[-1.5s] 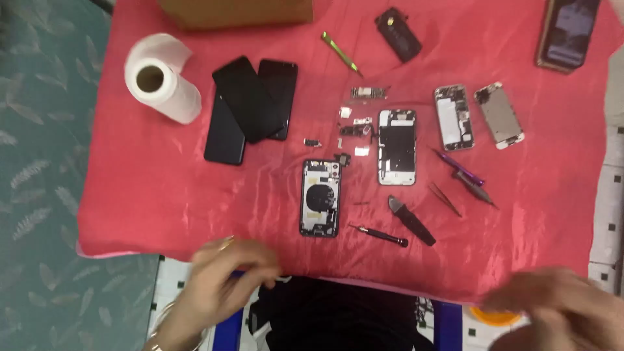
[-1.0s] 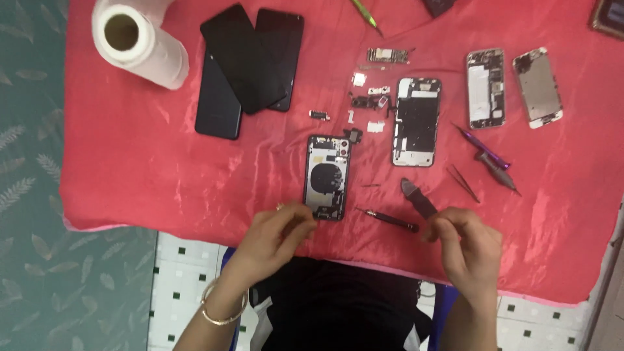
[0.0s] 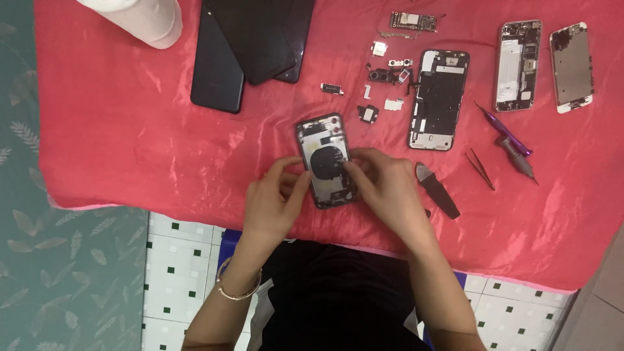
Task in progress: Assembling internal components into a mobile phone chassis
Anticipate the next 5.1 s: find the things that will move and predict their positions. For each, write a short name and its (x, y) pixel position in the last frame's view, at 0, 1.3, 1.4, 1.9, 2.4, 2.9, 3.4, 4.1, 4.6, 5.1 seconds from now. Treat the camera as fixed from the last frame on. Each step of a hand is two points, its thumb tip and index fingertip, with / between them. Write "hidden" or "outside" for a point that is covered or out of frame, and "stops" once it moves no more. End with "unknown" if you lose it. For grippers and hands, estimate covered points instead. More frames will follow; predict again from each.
open black phone chassis with charging coil: (327, 161) (334, 152) (335, 151) (335, 151) (334, 152) (333, 151) (332, 152) (335, 155) (338, 156) (339, 162)
small black speaker module: (368, 114) (368, 114) (368, 114) (368, 114) (368, 114) (368, 114) (369, 123) (368, 162) (364, 168) (355, 192)
left hand: (309, 175)/(302, 160) (308, 164)/(304, 130) (309, 165)/(304, 131) (310, 160)/(312, 134) (309, 157)/(312, 134) (306, 153)/(312, 138) (312, 167)/(309, 147) (318, 181)/(310, 157) (334, 180)/(313, 141) (330, 181)/(335, 152)
right hand: (345, 166)/(346, 157) (383, 188)/(379, 172) (383, 186)/(382, 167) (380, 171)/(387, 145) (385, 163)/(390, 157) (367, 134)/(375, 106) (368, 135)/(376, 119) (372, 175)/(369, 158) (364, 182)/(370, 159) (358, 202)/(356, 183)

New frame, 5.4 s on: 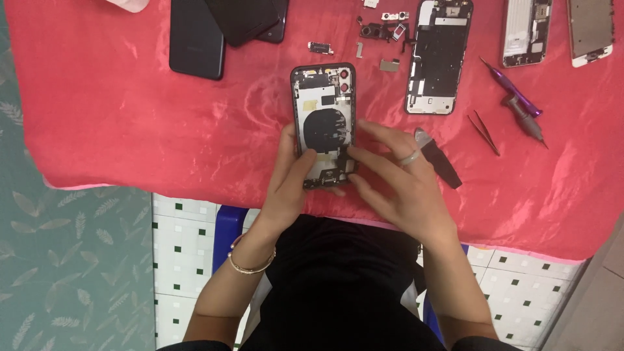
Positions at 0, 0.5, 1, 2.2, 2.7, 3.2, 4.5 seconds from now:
small black speaker module: (346, 163) (341, 169) (340, 170) (341, 176) (342, 179) (341, 178) (349, 188)
left hand: (312, 152)/(315, 120) (326, 162)/(317, 127) (328, 161)/(316, 131) (332, 166)/(315, 129) (333, 169)/(320, 132) (329, 170)/(317, 134) (328, 172)/(315, 119)
right hand: (354, 171)/(349, 151) (344, 177)/(343, 156) (343, 178)/(348, 159) (362, 176)/(347, 170) (345, 187)/(345, 168) (342, 182)/(344, 164) (349, 199)/(352, 175)

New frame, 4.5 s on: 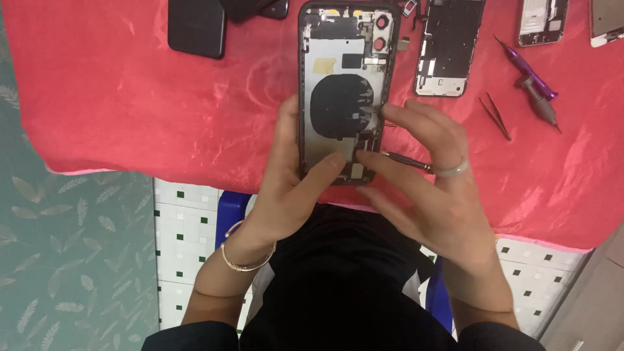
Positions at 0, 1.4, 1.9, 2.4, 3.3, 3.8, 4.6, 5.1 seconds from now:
open black phone chassis with charging coil: (344, 97) outside hidden hidden hidden hidden hidden hidden
small black speaker module: (358, 169) (459, 167) hidden outside outside outside outside outside
left hand: (337, 151)/(324, 94) (437, 159)/outside unknown
right hand: (358, 180)/(362, 154) (446, 184)/(487, 137) unknown

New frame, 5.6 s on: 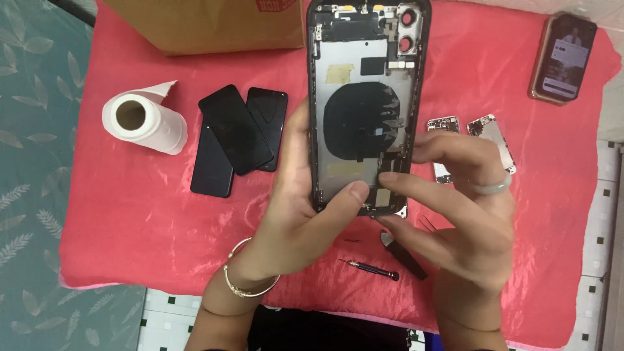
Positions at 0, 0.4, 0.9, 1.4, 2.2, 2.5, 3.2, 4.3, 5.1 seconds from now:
open black phone chassis with charging coil: (364, 111) (366, 119) (366, 122) (364, 124) (369, 150) (379, 169) (377, 139) (367, 121) (369, 121)
small black speaker module: (383, 194) (383, 202) (383, 207) (381, 207) (390, 215) (397, 218) (396, 214) (384, 205) (388, 206)
left hand: (362, 178)/(336, 93) (356, 181)/(333, 94) (356, 191)/(333, 95) (355, 194)/(331, 94) (372, 220)/(319, 132) (377, 231)/(323, 150) (383, 212)/(335, 112) (376, 198)/(331, 86) (363, 192)/(335, 94)
right hand: (379, 207)/(391, 176) (378, 211)/(389, 184) (377, 212)/(389, 189) (379, 208)/(387, 190) (412, 230)/(457, 200) (391, 222)/(414, 202) (401, 214)/(420, 205) (379, 216)/(391, 191) (381, 217)/(399, 189)

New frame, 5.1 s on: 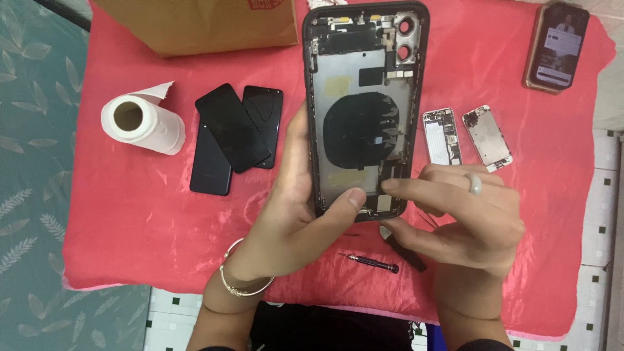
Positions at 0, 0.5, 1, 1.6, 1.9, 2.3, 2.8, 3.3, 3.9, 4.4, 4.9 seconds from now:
open black phone chassis with charging coil: (362, 117) (359, 119) (358, 121) (359, 122) (362, 121) (367, 121) (361, 111) (372, 112) (392, 126) (408, 142) (408, 125)
small black speaker module: (384, 200) (381, 203) (379, 205) (377, 205) (377, 205) (381, 204) (382, 193) (387, 180) hidden hidden hidden
left hand: (358, 186)/(328, 91) (354, 189)/(321, 95) (351, 190)/(320, 95) (348, 188)/(315, 94) (350, 186)/(319, 94) (353, 181)/(337, 92) (368, 186)/(317, 89) (371, 185)/(322, 87) (370, 183)/(336, 102) (375, 202)/(351, 125) (376, 237)/(364, 131)
right hand: (377, 211)/(394, 183) (376, 215)/(393, 186) (376, 215)/(388, 188) (374, 217)/(386, 188) (374, 218)/(387, 188) (375, 218)/(391, 186) (378, 197)/(387, 176) (380, 187)/(399, 158) (381, 178)/(393, 155) (384, 190)/(392, 167) (397, 197)/(397, 174)

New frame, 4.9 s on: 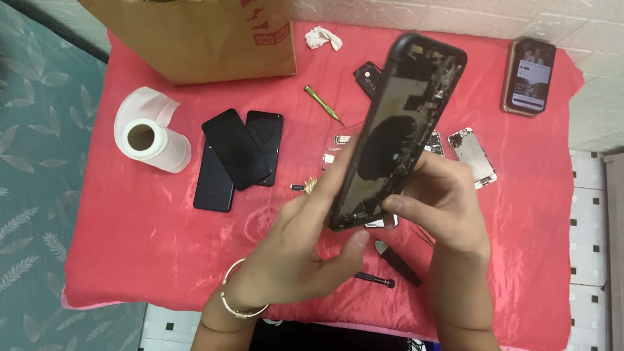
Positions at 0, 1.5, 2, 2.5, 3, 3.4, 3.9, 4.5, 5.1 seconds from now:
open black phone chassis with charging coil: (392, 138) (414, 171) (421, 173) (416, 147) (407, 135) (396, 141) (389, 139) stops
left hand: (367, 234)/(354, 142) (385, 247)/(393, 193) (376, 244)/(396, 199) (381, 215)/(379, 179) (381, 208)/(378, 173) (392, 208)/(386, 171) (393, 208)/(384, 166) (391, 204)/(386, 163) (390, 202)/(383, 165)
right hand: (386, 201)/(386, 182) (387, 211)/(389, 199) (393, 220)/(397, 198) (392, 213)/(407, 192) (419, 188)/(410, 193) (417, 190)/(408, 193) (417, 185)/(401, 186) (403, 194)/(399, 178) (400, 195)/(396, 180)

